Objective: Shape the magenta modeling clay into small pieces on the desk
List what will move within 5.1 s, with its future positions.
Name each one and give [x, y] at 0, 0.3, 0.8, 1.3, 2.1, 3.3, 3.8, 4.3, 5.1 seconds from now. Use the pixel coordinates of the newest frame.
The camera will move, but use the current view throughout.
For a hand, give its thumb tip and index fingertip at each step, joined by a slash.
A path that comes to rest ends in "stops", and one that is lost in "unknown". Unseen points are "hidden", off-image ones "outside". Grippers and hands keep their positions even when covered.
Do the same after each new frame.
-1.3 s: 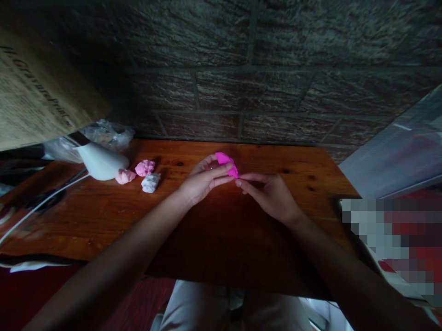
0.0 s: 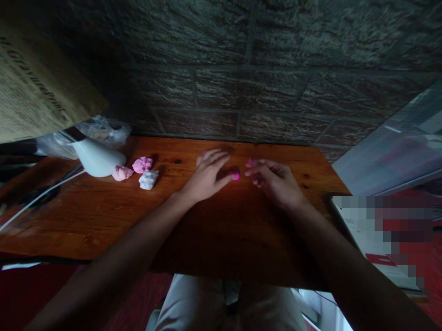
small magenta clay piece: [235, 176] [236, 171] [238, 176] [235, 173] [237, 173] [234, 168] [238, 171] [238, 171] [235, 166]
left hand: [234, 176]/[233, 161] [242, 178]/[246, 171] [239, 174]/[243, 166] [237, 168]/[240, 166] [238, 178]/[238, 167] [239, 173]/[239, 164] [240, 170]/[239, 168] [239, 168]/[239, 167] [232, 169]/[231, 162]
right hand: [250, 163]/[248, 170] [252, 164]/[249, 158] [252, 164]/[247, 162] [251, 167]/[245, 162] [246, 169]/[241, 167] [238, 178]/[237, 168] [237, 176]/[237, 170] [238, 176]/[237, 169] [249, 165]/[246, 160]

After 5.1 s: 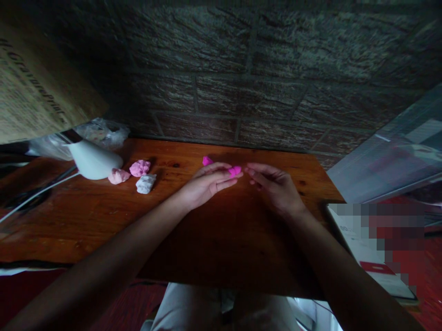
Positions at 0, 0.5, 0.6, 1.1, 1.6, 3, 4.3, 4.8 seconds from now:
small magenta clay piece: [235, 171] [234, 176] [234, 178] [237, 176] [231, 175] [228, 179] [233, 175] [237, 178]
left hand: [231, 174]/[231, 167] [238, 190]/[237, 170] [239, 191]/[237, 171] [242, 189]/[240, 173] [239, 183]/[239, 173] [235, 168]/[233, 174] [241, 183]/[242, 171] [242, 190]/[244, 172]
right hand: [248, 171]/[245, 165] [246, 176]/[249, 170] [245, 176]/[249, 172] [246, 175]/[250, 171] [242, 182]/[243, 171] [243, 189]/[238, 185] [253, 165]/[253, 169] [251, 169]/[251, 170]

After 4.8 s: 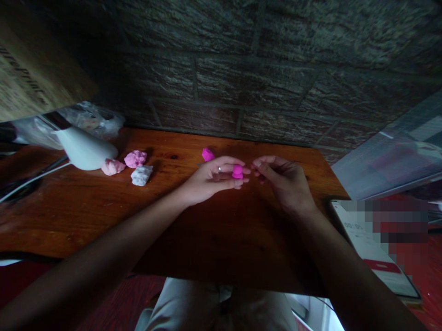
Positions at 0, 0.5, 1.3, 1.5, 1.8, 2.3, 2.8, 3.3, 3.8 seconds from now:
right hand: [253, 162]/[253, 164] [250, 169]/[252, 160] [250, 166]/[247, 170] [249, 166]/[245, 168] [248, 169]/[246, 165] [248, 170]/[246, 167] [257, 162]/[250, 166] [257, 165]/[255, 157] [258, 165]/[254, 157]

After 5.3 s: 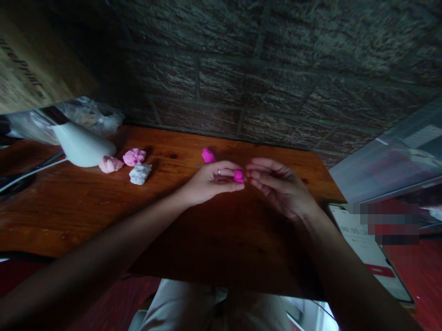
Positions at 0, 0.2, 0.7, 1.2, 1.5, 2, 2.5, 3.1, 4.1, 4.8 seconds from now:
left hand: [244, 189]/[243, 172] [244, 189]/[243, 173] [244, 189]/[242, 172] [246, 190]/[245, 173] [250, 190]/[249, 180] [250, 187]/[252, 181] [247, 184]/[249, 175] [245, 189]/[247, 172] [247, 189]/[248, 180] [247, 189]/[248, 170]
right hand: [254, 173]/[254, 160] [254, 172]/[256, 162] [252, 171]/[253, 162] [252, 166]/[251, 160] [246, 169]/[247, 162] [245, 171]/[246, 166] [247, 173]/[250, 160] [246, 175]/[245, 171] [246, 178]/[244, 173] [250, 172]/[252, 166]

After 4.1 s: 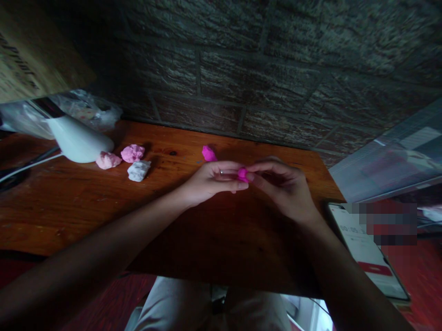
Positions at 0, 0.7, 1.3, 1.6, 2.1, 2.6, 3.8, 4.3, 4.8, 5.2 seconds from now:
left hand: [248, 189]/[249, 180] [248, 189]/[249, 170] [248, 185]/[246, 169] [247, 187]/[246, 171] [248, 187]/[248, 169] [249, 189]/[252, 174] [248, 188]/[251, 174] [248, 187]/[252, 172] [249, 188]/[253, 175] [250, 188]/[252, 176]
right hand: [247, 177]/[245, 173] [251, 172]/[253, 166] [244, 173]/[249, 165] [244, 172]/[250, 164] [248, 168]/[248, 169] [245, 170]/[244, 170] [242, 176]/[244, 172] [248, 169]/[244, 167] stops

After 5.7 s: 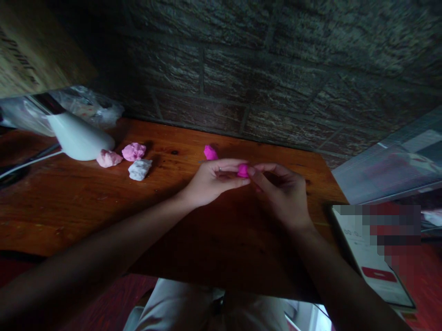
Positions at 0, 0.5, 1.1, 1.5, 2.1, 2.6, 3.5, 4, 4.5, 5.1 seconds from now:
left hand: [252, 184]/[251, 167] [252, 184]/[252, 169] [254, 188]/[256, 174] [253, 186]/[256, 174] [254, 188]/[257, 172] [254, 189]/[257, 173] [250, 182]/[250, 166] [247, 180]/[249, 165] [251, 185]/[251, 168] [252, 184]/[252, 170]

